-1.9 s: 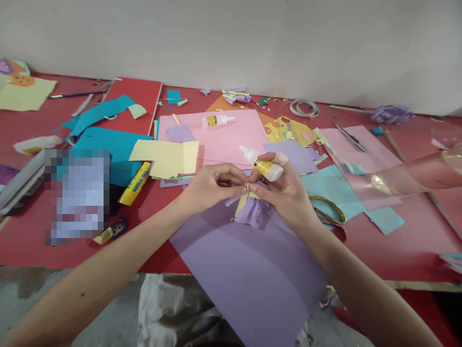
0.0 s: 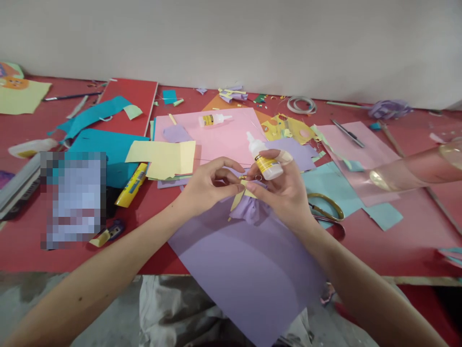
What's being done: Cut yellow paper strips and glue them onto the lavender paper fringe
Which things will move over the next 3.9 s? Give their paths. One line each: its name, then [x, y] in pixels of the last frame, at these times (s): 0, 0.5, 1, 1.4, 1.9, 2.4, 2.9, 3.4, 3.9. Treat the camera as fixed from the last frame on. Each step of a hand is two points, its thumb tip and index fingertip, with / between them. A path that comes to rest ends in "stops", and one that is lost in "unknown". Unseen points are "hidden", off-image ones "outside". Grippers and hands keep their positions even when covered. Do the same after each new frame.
white glue bottle with yellow label: [266, 162] [280, 153] [275, 157] [292, 144] [276, 147] [274, 155] [281, 153] stops
lavender paper fringe with yellow strips: [248, 204] [248, 191] [247, 191] [248, 191] [250, 193] [247, 198] [240, 209] [244, 197] [244, 197]
notched yellow paper sheet: [165, 158] [165, 158] [165, 158] [165, 158] [165, 158] [165, 158] [165, 158] [147, 154] [158, 148]
left hand: [247, 189]/[242, 175] [243, 178]/[239, 170] [240, 180]/[240, 174] [239, 180]/[246, 178] [226, 181]/[234, 191] [227, 180]/[233, 188] [234, 189]/[242, 195] [190, 159]/[203, 144] [186, 156]/[201, 147]
right hand: [246, 184]/[260, 156] [259, 174]/[275, 148] [252, 180]/[268, 152] [290, 155]/[289, 143] [273, 163]/[262, 163] [271, 166]/[265, 159] [257, 173]/[259, 177] [255, 175]/[254, 179] [253, 177]/[250, 179]

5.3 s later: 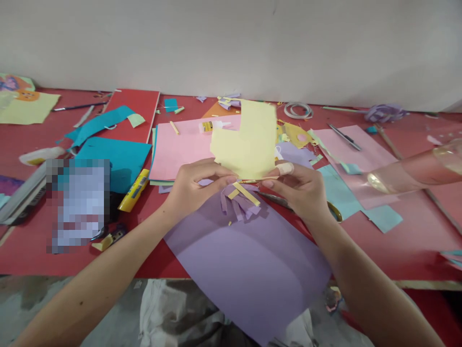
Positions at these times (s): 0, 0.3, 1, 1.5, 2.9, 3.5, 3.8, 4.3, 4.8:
notched yellow paper sheet: [247, 145] [259, 131] [242, 162] [239, 153] [242, 148] [239, 154] [241, 151] [238, 144] [250, 171]
left hand: [238, 180]/[237, 181] [237, 178]/[235, 177] [243, 181]/[238, 150] [242, 180]/[241, 173] [233, 179]/[240, 170] [234, 183]/[239, 172] [233, 181]/[242, 173] [232, 179]/[242, 171] [251, 204]/[250, 196]
right hand: [260, 182]/[266, 179] [261, 177]/[270, 177] [250, 176]/[265, 156] [249, 179]/[262, 155] [252, 181]/[251, 164] [248, 182]/[243, 168] [249, 181]/[246, 167] [252, 182]/[244, 171] [264, 201]/[274, 175]

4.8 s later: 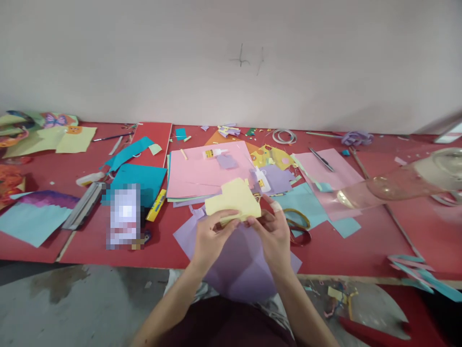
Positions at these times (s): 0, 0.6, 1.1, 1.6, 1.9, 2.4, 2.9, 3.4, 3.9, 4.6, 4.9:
notched yellow paper sheet: [234, 200] [226, 219] [227, 228] [228, 229] [238, 221] [230, 229] [228, 223] [256, 257] [243, 279] [244, 273] [240, 274]
large scissors with red and gold handles: [294, 225] [294, 225] [294, 225] [294, 225] [294, 225] [279, 220] [294, 232] [322, 254] [276, 235] [284, 221] [284, 221]
left hand: [238, 219]/[239, 212] [231, 243]/[231, 234] [231, 251]/[241, 245] [217, 247]/[212, 220] [233, 251]/[231, 233] [216, 246]/[217, 229] [217, 246]/[213, 217] [240, 257]/[241, 251] [242, 260]/[245, 244] [240, 251]/[234, 258] [236, 247]/[233, 258]
right hand: [247, 216]/[257, 197] [253, 228]/[247, 244] [249, 237]/[244, 249] [240, 250]/[242, 226] [240, 246]/[241, 238] [293, 232]/[285, 218] unknown

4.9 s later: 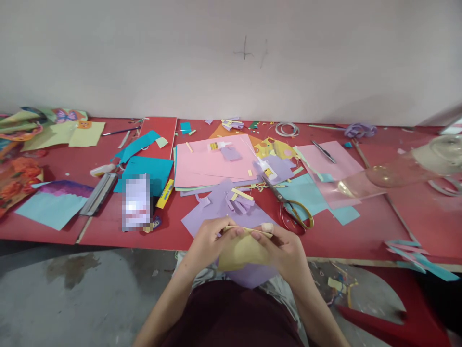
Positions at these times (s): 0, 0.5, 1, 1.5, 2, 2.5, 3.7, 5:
notched yellow paper sheet: [244, 251] [243, 254] [244, 256] [243, 250] [246, 256] [246, 260] [248, 232] [246, 209]
large scissors with red and gold handles: [286, 204] [286, 204] [286, 204] [286, 204] [286, 204] [286, 204] [302, 209] [253, 275]
left hand: [240, 227]/[237, 238] [239, 223]/[235, 238] [245, 232]/[245, 236] [241, 230]/[244, 234] [233, 237]/[242, 236] [236, 248]/[238, 241] [225, 245]/[227, 218] [238, 232]/[234, 198]
right hand: [250, 230]/[249, 238] [250, 229]/[252, 239] [247, 232]/[247, 239] [248, 230]/[245, 233] [250, 234]/[242, 237] [248, 236]/[248, 245] [303, 221]/[304, 204] [254, 293]/[238, 262]

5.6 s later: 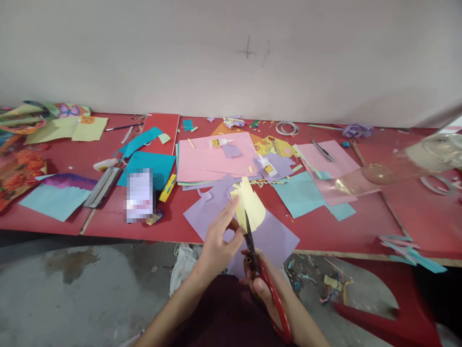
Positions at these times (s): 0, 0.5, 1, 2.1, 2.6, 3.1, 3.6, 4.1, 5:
notched yellow paper sheet: [248, 205] [246, 204] [243, 205] [251, 210] [251, 208] [255, 210] [252, 208] [257, 211] [266, 204]
large scissors with red and gold handles: [255, 262] [254, 261] [254, 262] hidden [255, 256] [254, 255] [252, 256] [254, 251] [284, 212]
left hand: [241, 228]/[240, 197] [240, 226]/[237, 197] [243, 228]/[240, 199] [244, 232]/[239, 197] [246, 234]/[245, 200] [247, 235]/[237, 197] [244, 236]/[239, 200] [246, 236]/[242, 201] [250, 232]/[250, 197]

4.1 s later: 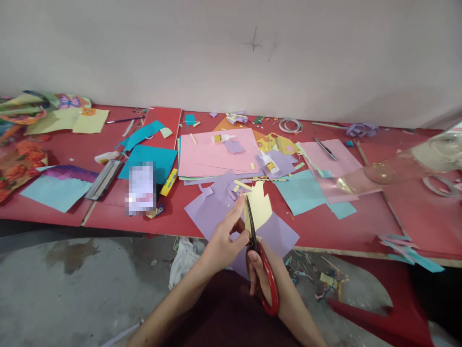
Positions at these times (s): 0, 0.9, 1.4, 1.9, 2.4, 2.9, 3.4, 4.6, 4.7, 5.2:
lavender paper fringe with yellow strips: [239, 189] [239, 189] [239, 189] [239, 189] [240, 187] [247, 183] [239, 170] [235, 171] [234, 171] [236, 179]
notched yellow paper sheet: [259, 206] [268, 200] [260, 202] stops
large scissors with red and gold handles: [255, 246] [285, 209] [295, 207] stops
folded yellow paper strip: hidden [248, 214] [239, 216] [262, 226] [263, 226] [262, 226] [268, 196] [241, 167] [241, 166] [242, 189]
left hand: [247, 231]/[244, 197] [251, 228]/[252, 193] [240, 219]/[249, 215] [260, 233]/[272, 238] [235, 190]/[234, 182] [243, 180]/[241, 181] [235, 166]/[231, 163] [236, 170]/[238, 161] [237, 172]/[239, 160] [238, 173]/[241, 163]
right hand: [244, 250]/[242, 251] [275, 209]/[279, 208] [296, 213]/[297, 204] [264, 219]/[262, 220] [265, 213]/[266, 215] [264, 212]/[264, 215] [262, 199]/[264, 197] [241, 170]/[236, 167] stops

